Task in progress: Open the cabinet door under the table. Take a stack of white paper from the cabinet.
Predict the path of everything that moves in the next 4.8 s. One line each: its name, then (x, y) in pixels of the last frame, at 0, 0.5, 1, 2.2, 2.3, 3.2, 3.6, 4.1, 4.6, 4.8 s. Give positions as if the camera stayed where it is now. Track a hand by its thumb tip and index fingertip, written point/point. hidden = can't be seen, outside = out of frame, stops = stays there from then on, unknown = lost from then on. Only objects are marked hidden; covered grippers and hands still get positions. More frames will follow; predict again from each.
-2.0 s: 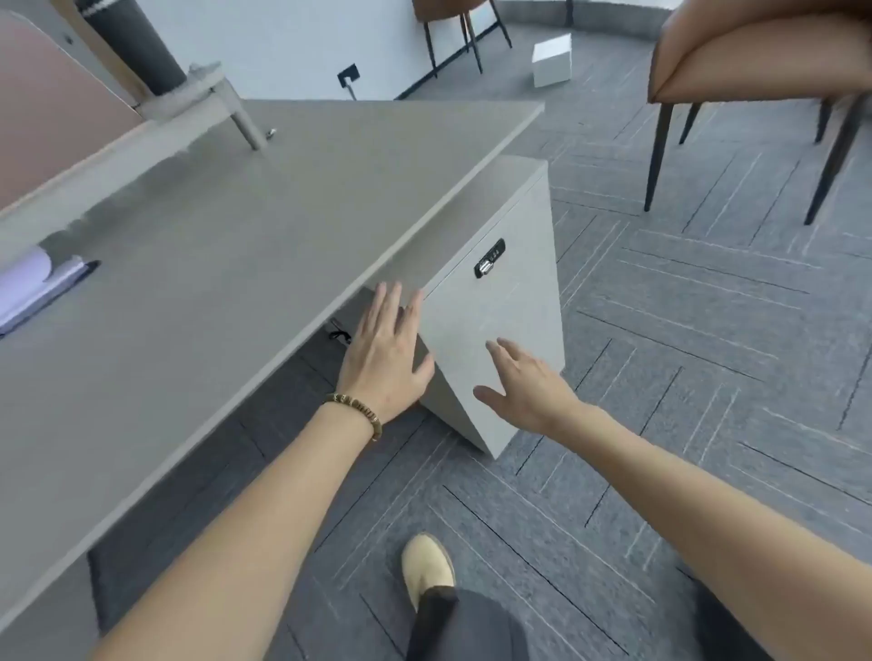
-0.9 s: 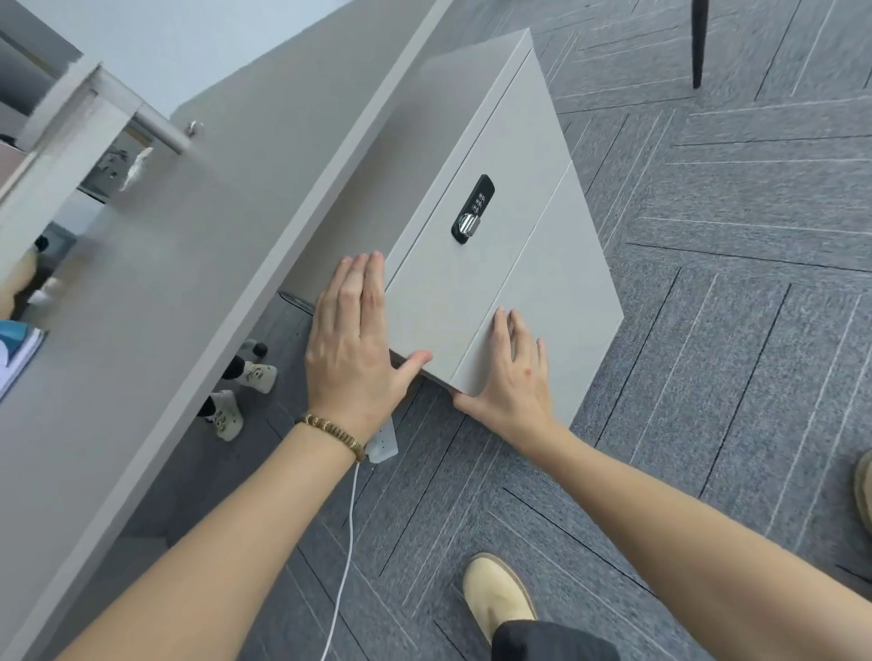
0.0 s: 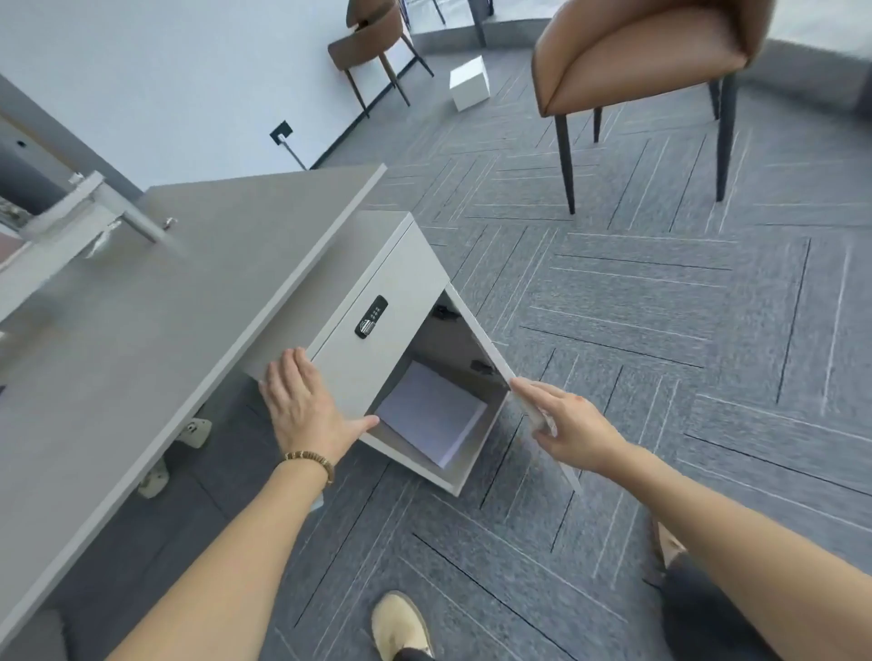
light gray cabinet door: (515, 388) (529, 355) (536, 336) (485, 341) stops
stack of white paper: (431, 412) (431, 412) (431, 412) (431, 412) (431, 412) (432, 408) (461, 423) (472, 433) stops
left hand: (382, 426)/(295, 359) (382, 413)/(297, 361) (376, 387)/(298, 356) (453, 431)/(421, 434) (453, 431)/(419, 438) (463, 435)/(426, 449) (502, 452)/(461, 465) (484, 460)/(467, 481) (482, 459)/(475, 464) (481, 461)/(474, 465)
right hand: (543, 427)/(513, 377) (538, 377)/(555, 312) (504, 345)/(525, 282) (473, 420)/(477, 400) (471, 423)/(472, 400) (469, 411)/(476, 395) (508, 428)/(507, 415) (502, 430)/(512, 423) (503, 435)/(510, 429) (502, 438)/(505, 427)

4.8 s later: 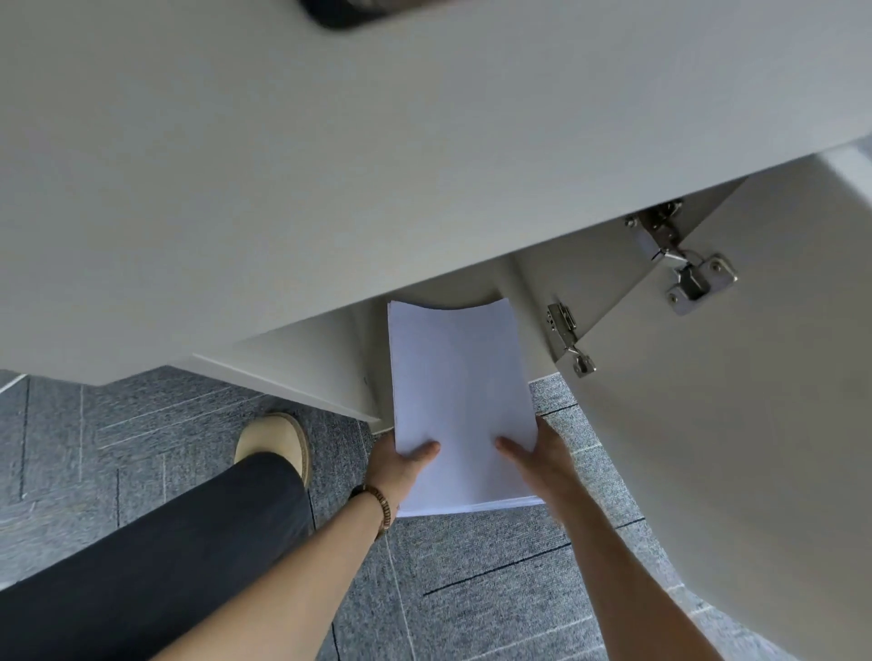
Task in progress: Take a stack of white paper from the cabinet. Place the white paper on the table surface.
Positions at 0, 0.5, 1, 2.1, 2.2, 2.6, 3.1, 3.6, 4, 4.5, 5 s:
stack of white paper: (461, 406) (447, 537) hidden hidden hidden hidden hidden hidden hidden hidden hidden
left hand: (439, 447)/(426, 434) (397, 608)/(382, 576) unknown
right hand: (494, 443)/(510, 424) (510, 620)/(557, 558) unknown

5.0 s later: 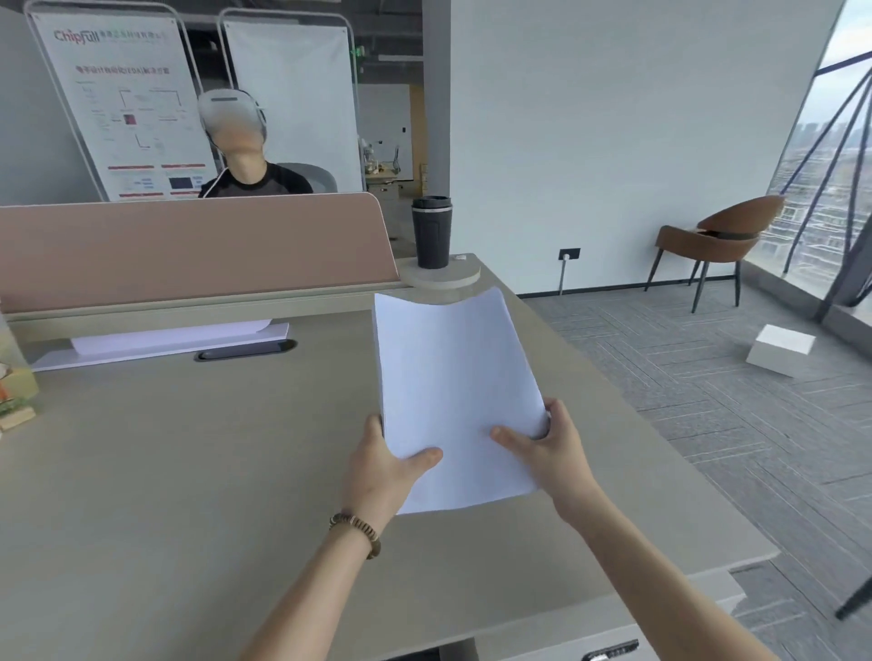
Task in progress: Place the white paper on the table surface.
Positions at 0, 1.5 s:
stack of white paper: (456, 399) (514, 378)
left hand: (440, 453)/(405, 431) (490, 392)/(469, 405)
right hand: (490, 434)/(520, 415) (562, 388)/(574, 382)

